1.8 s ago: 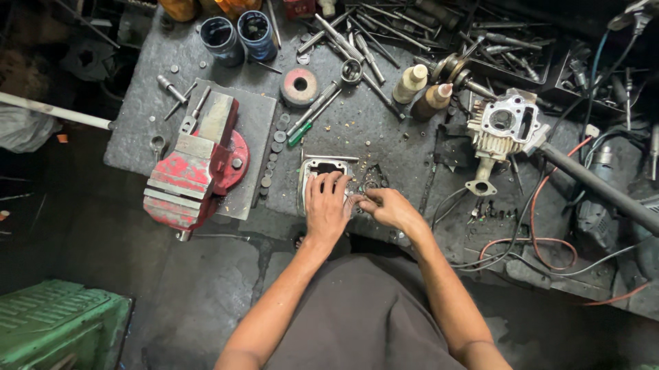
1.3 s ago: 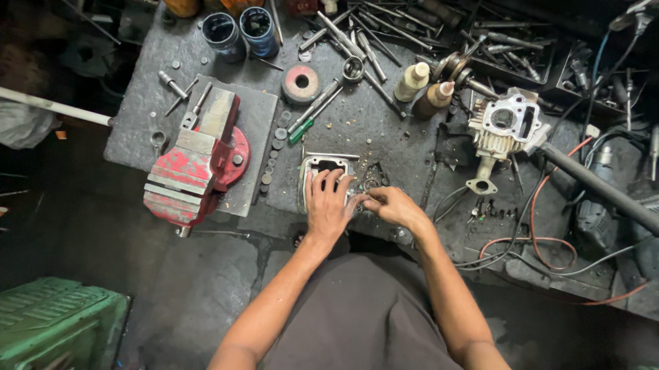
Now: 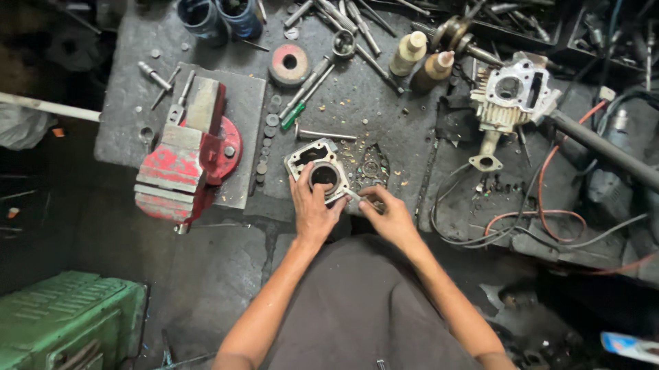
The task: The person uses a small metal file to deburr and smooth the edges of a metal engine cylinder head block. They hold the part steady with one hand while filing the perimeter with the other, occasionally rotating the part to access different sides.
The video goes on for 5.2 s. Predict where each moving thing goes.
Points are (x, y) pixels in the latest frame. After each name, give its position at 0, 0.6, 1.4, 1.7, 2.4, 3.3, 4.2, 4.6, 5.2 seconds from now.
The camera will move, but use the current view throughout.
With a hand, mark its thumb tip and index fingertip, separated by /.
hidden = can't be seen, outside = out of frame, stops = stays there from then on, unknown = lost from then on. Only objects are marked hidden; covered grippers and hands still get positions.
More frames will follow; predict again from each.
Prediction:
silver engine cylinder block: (317, 171) (320, 168) (316, 171) (316, 172) (329, 170) (337, 174) (323, 164) stops
small metal file: (356, 197) (362, 200) (365, 199) (366, 198) (368, 184) (374, 186) stops
left hand: (348, 200)/(328, 184) (352, 194)/(332, 157) (356, 193)/(332, 161) (356, 195)/(334, 165) (365, 179)/(346, 159) (370, 183)/(349, 166) (364, 187)/(345, 164) stops
right hand: (361, 204)/(362, 193) (359, 203)/(367, 199) (359, 203)/(368, 201) (358, 202)/(367, 201) (365, 190)/(376, 185) (365, 196)/(373, 190) (364, 197)/(376, 195) stops

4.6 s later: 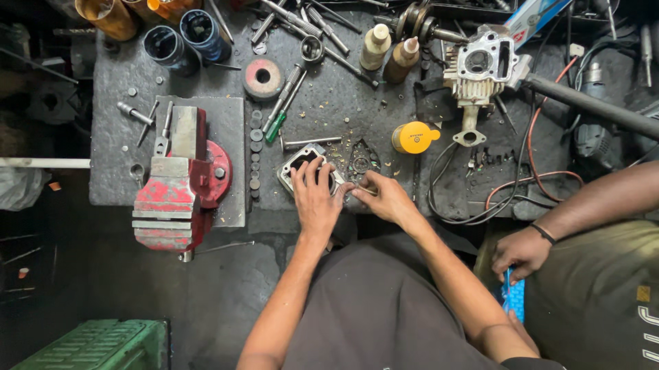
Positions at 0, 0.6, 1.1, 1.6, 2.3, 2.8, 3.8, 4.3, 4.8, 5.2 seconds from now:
small metal file: (364, 189) (362, 188) (360, 183) (363, 198) (357, 189) (361, 191) (364, 199) (365, 202) (370, 201) (367, 194)
left hand: (348, 186)/(328, 166) (349, 186)/(329, 167) (348, 185)/(327, 167) (349, 191)/(329, 166) (346, 187)/(327, 168) (348, 189)/(328, 171) (349, 192)/(330, 170) (354, 195)/(328, 170) stops
right hand: (353, 194)/(365, 190) (353, 193)/(365, 189) (354, 190)/(360, 189) (352, 200)/(355, 198) (352, 192)/(360, 186) (354, 196)/(359, 190) (352, 203)/(360, 209) (356, 207)/(361, 202) (360, 206)/(365, 200) (359, 200)/(367, 203)

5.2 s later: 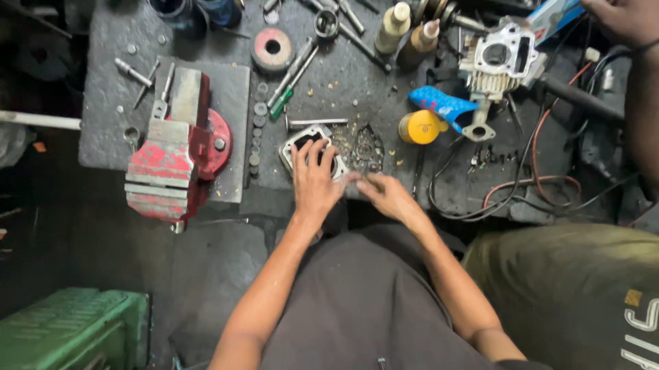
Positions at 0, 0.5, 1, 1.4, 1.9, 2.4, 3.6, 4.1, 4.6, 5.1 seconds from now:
silver engine cylinder block: (313, 154) (313, 156) (316, 163) (309, 163) (312, 158) (312, 156) (319, 150) (314, 140) (300, 143) (294, 149)
small metal file: (369, 181) (377, 157) (375, 179) (348, 198) (352, 193) (350, 189) (360, 171) stops
left hand: (357, 179)/(334, 150) (354, 180)/(333, 150) (292, 191)/(308, 171) (342, 199)/(322, 163) (338, 189)/(322, 166) (339, 186)/(321, 169) (349, 169)/(332, 151) (347, 162)/(331, 151) (345, 163)/(331, 151) (346, 160)/(332, 146)
right hand: (360, 187)/(367, 190) (374, 162)/(378, 166) (367, 182)/(366, 176) (343, 202)/(345, 190) (344, 197)/(348, 189) (345, 194)/(349, 186) (352, 177)/(357, 168) (351, 174)/(355, 165) stops

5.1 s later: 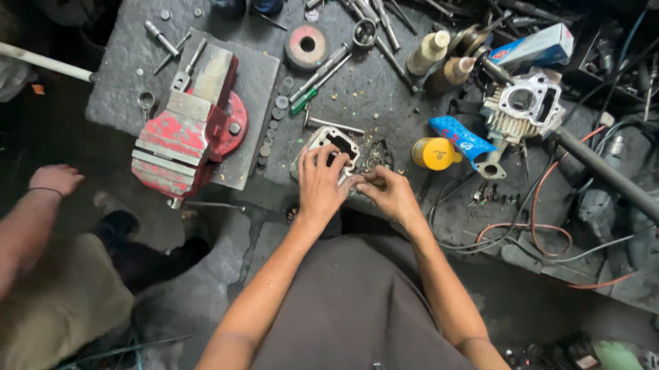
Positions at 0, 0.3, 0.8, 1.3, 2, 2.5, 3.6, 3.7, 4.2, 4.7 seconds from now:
silver engine cylinder block: (327, 156) (329, 157) (327, 168) (310, 183) (399, 243) (399, 243) (399, 243) (399, 243) (399, 243) (417, 212)
small metal file: (369, 181) (370, 176) (370, 168) (395, 179) (406, 215) (458, 260) (420, 222) (423, 221) (417, 211) (411, 197)
left hand: (359, 172)/(348, 156) (360, 169)/(349, 158) (364, 169)/(351, 154) (349, 179)/(342, 162) (364, 245)/(354, 227) (407, 293)/(397, 278) (405, 270)/(396, 257) (403, 267)/(394, 253) (403, 240)/(400, 232) (413, 215)/(395, 185)
right hand: (358, 184)/(364, 178) (360, 180)/(366, 177) (366, 173)/(371, 166) (400, 175)/(387, 184) (413, 218)/(398, 227) (458, 249)/(439, 256) (424, 237)/(423, 216) (422, 238)/(421, 215) (429, 221)/(424, 212) (408, 204)/(412, 197)

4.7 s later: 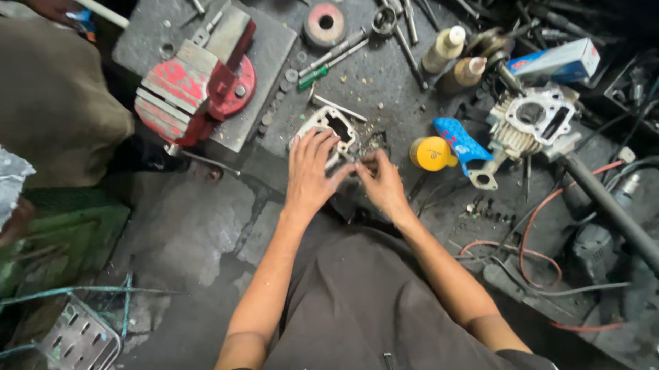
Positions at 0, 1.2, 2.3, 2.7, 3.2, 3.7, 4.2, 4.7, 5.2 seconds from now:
silver engine cylinder block: (324, 138) (326, 131) (318, 132) (318, 135) (319, 137) (322, 140) (319, 131) (310, 131) (307, 130)
small metal file: (362, 162) (372, 175) (376, 167) (376, 168) (376, 173) (391, 153) (357, 174) (358, 166) (358, 160)
left hand: (351, 168)/(335, 137) (360, 162)/(353, 127) (361, 157)/(348, 124) (360, 154)/(349, 124) (366, 162)/(351, 128) (345, 178)/(315, 133) (336, 180)/(321, 118) (348, 159)/(330, 128) (343, 151)/(327, 129)
right hand: (359, 167)/(364, 164) (365, 174)/(372, 174) (368, 170)/(375, 171) (368, 171)/(376, 172) (369, 177)/(375, 177) (396, 165)/(397, 159) (358, 180)/(362, 175) (352, 172)/(358, 169) (351, 166)/(359, 164)

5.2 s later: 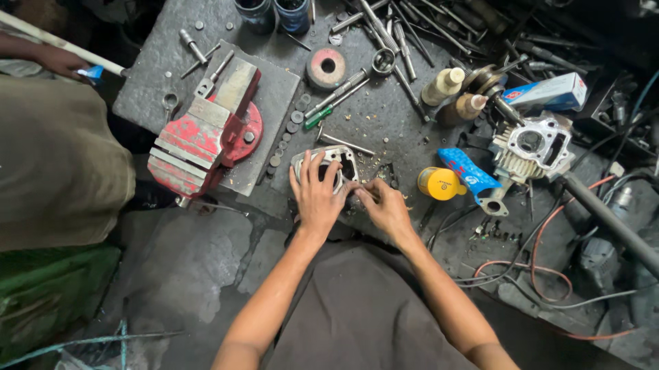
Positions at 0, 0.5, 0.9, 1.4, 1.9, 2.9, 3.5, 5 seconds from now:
small metal file: (366, 189) (365, 191) (367, 197) (366, 199) (366, 198) (372, 187) (373, 183) (484, 174)
left hand: (353, 183)/(337, 162) (351, 184)/(335, 162) (357, 197)/(340, 165) (356, 195)/(339, 161) (360, 192)/(334, 158) (362, 181)/(342, 160) (364, 181)/(343, 160) (329, 206)/(322, 183)
right hand: (359, 196)/(365, 193) (358, 195)/(366, 194) (358, 199)/(367, 199) (356, 198)/(367, 200) (359, 199)/(370, 200) (364, 191)/(374, 193) (363, 187)/(373, 189) (504, 182)/(475, 173)

